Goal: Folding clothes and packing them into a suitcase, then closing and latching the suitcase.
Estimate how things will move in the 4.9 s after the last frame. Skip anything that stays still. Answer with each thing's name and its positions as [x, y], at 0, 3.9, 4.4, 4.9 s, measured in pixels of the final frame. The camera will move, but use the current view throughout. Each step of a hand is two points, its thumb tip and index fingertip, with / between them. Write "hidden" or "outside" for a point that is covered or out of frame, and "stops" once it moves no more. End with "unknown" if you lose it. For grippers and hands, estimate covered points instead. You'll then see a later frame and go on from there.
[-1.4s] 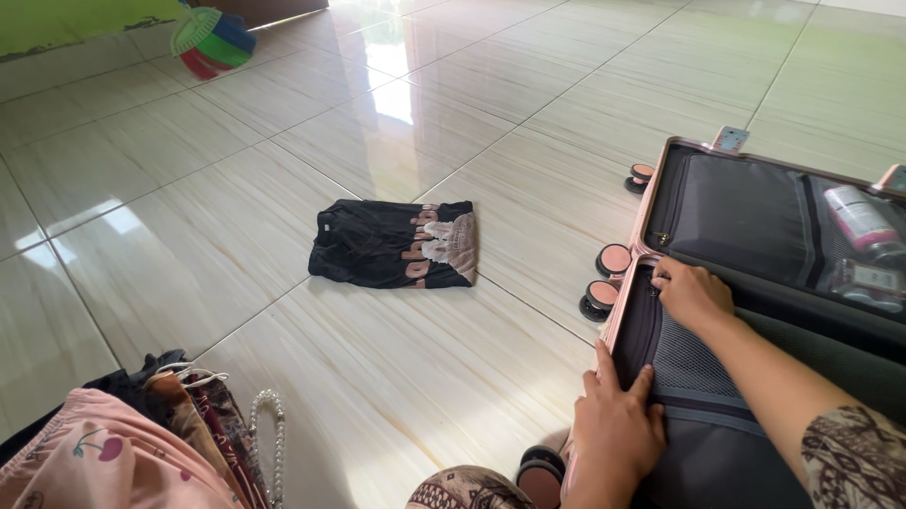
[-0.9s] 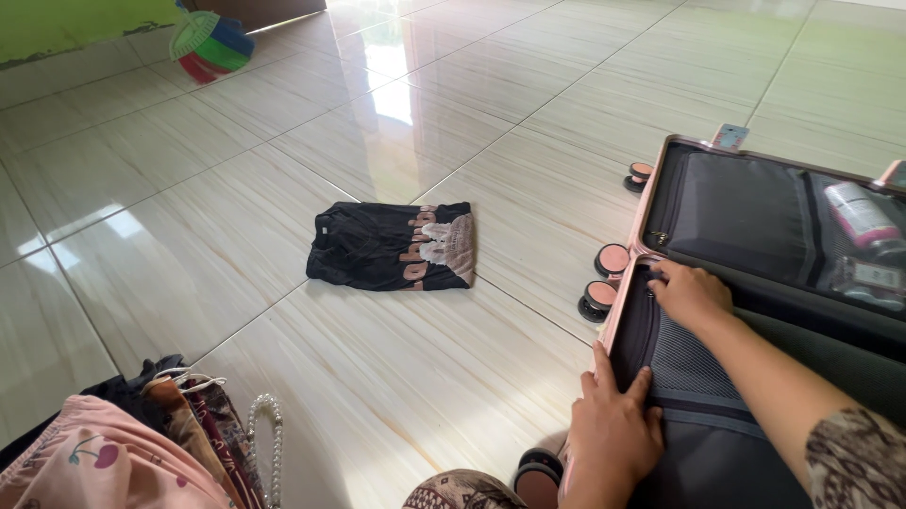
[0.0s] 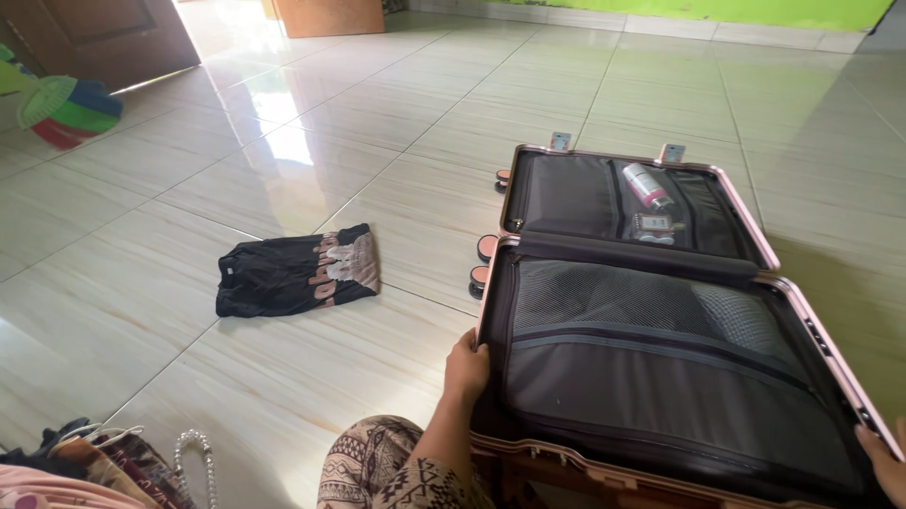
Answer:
pink hard-shell suitcase: [658, 304] [692, 287] [675, 288] [645, 298]
left hand: [484, 342]/[475, 327] [571, 308]/[553, 278] [588, 326]/[560, 306] [621, 372]/[589, 363]

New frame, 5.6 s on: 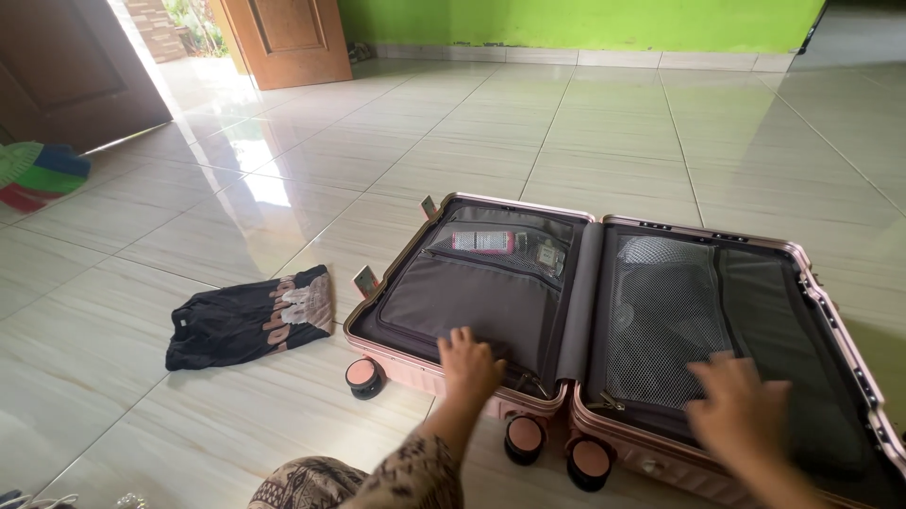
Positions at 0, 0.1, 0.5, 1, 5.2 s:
pink hard-shell suitcase: [595, 325] [596, 325] [597, 334] [595, 354] [613, 318]
left hand: [505, 363]/[475, 357] [488, 366]/[463, 356] [476, 369]/[459, 372] [476, 404]/[462, 403] [401, 437]/[406, 446]
right hand: [700, 406]/[704, 368] [644, 401]/[656, 364] [600, 411]/[599, 399] [632, 446]/[628, 445] unknown

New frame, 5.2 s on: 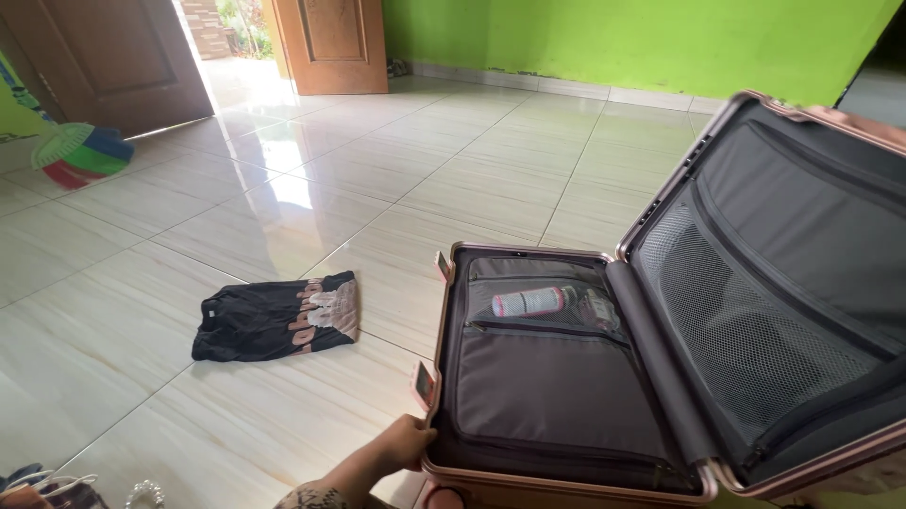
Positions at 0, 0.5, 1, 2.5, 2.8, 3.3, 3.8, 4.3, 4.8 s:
pink hard-shell suitcase: [651, 339] [654, 323] [672, 339] [672, 328] [668, 320] [668, 318] [655, 320] [643, 335] [629, 334]
left hand: [434, 431]/[437, 441] [473, 449]/[470, 461] [529, 282]/[492, 266] [615, 222]/[557, 217] [596, 215]/[571, 212] [587, 196]/[569, 212] [571, 199]/[556, 208] [527, 246]/[512, 248] [506, 285]/[493, 292]

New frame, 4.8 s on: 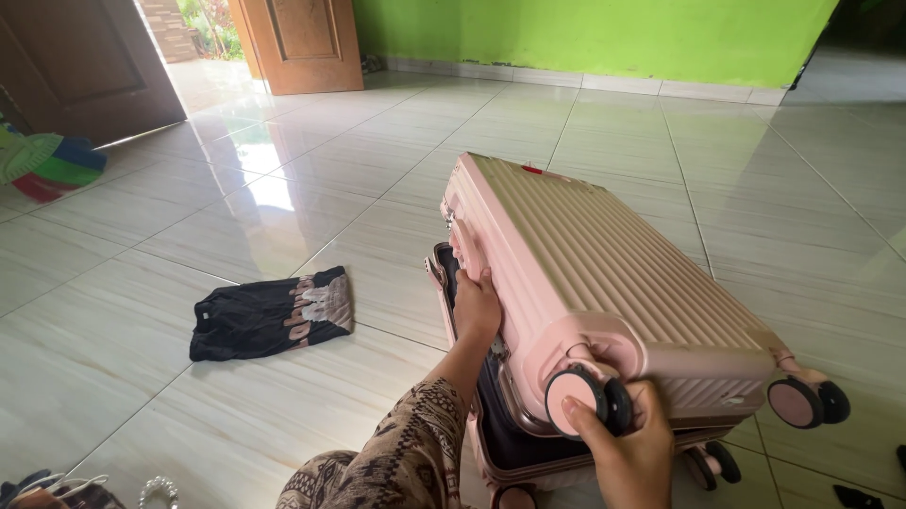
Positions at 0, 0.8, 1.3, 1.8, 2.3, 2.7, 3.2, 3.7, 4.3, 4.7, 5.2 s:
pink hard-shell suitcase: [602, 304] [590, 321] [586, 324] [585, 327] [590, 322] [598, 321] [607, 320] [619, 314] [624, 302] stops
left hand: [485, 268]/[473, 277] [468, 327]/[450, 318] [469, 333]/[454, 332] [469, 336]/[462, 342] [500, 360]/[503, 360] [553, 374]/[544, 374] [519, 341]/[483, 340] [519, 339]/[540, 283] [547, 365]/[557, 298] [553, 356]/[559, 301] [537, 340]/[564, 302]
right hand: [572, 403]/[599, 404] [533, 466]/[570, 411] [505, 423]/[539, 361] [513, 419]/[519, 338] [580, 441]/[569, 350] [669, 443]/[642, 346] [728, 425]/[697, 341] [800, 398]/[750, 334] [799, 344]/[781, 301] [640, 365]/[668, 320] [621, 398]/[629, 353]

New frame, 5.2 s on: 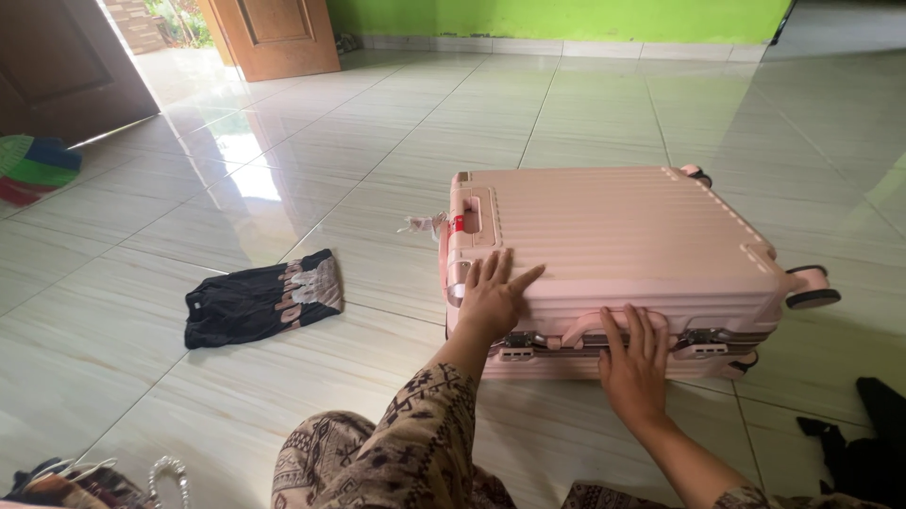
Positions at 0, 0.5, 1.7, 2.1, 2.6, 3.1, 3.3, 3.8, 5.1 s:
left hand: [519, 303]/[543, 264] [515, 302]/[541, 265] [584, 259]/[552, 224] [589, 262]/[551, 231] [581, 261]/[547, 233] [579, 262]/[548, 234] [577, 262]/[548, 234] [579, 269]/[553, 236] [698, 273]/[671, 235]
right hand: [602, 354]/[608, 310] [601, 332]/[657, 330] [663, 341]/[666, 337] [688, 331]/[675, 344] [670, 342]/[665, 343] [699, 334]/[691, 333] [722, 337]/[713, 339] [710, 330]/[740, 364] [711, 351]/[721, 356]

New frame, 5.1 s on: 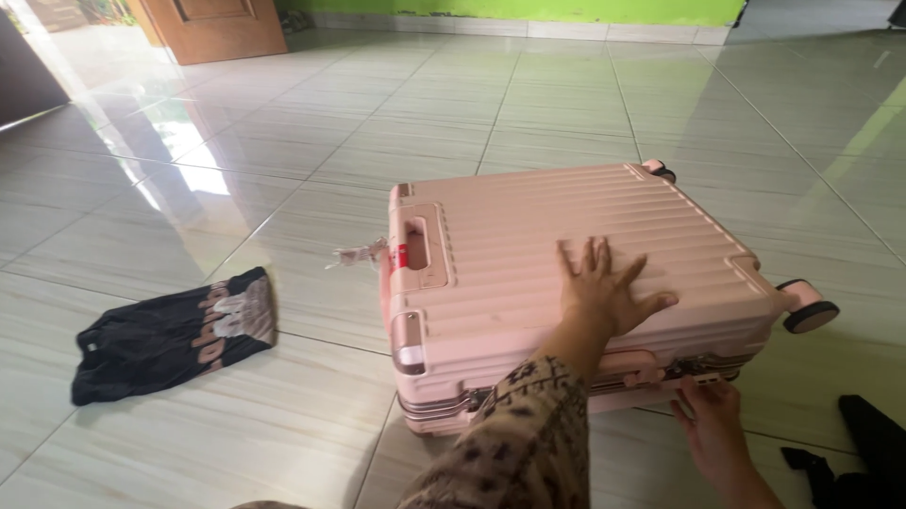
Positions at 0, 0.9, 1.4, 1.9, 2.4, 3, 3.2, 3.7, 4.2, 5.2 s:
left hand: [676, 300]/[643, 251] [668, 305]/[642, 261] [670, 309]/[645, 262] [669, 311]/[643, 266] [605, 304]/[585, 259] [489, 302]/[458, 254] [485, 298]/[482, 266] [483, 303]/[483, 265] [491, 302]/[476, 265] [490, 306]/[474, 268]
right hand: [687, 376]/[697, 380] [678, 365]/[701, 360] [682, 365]/[698, 365] [687, 358]/[717, 377] [694, 359]/[668, 369] [501, 400]/[497, 397] [505, 397]/[500, 398] [500, 407]/[511, 407] [506, 379]/[503, 379] [510, 306]/[504, 287]

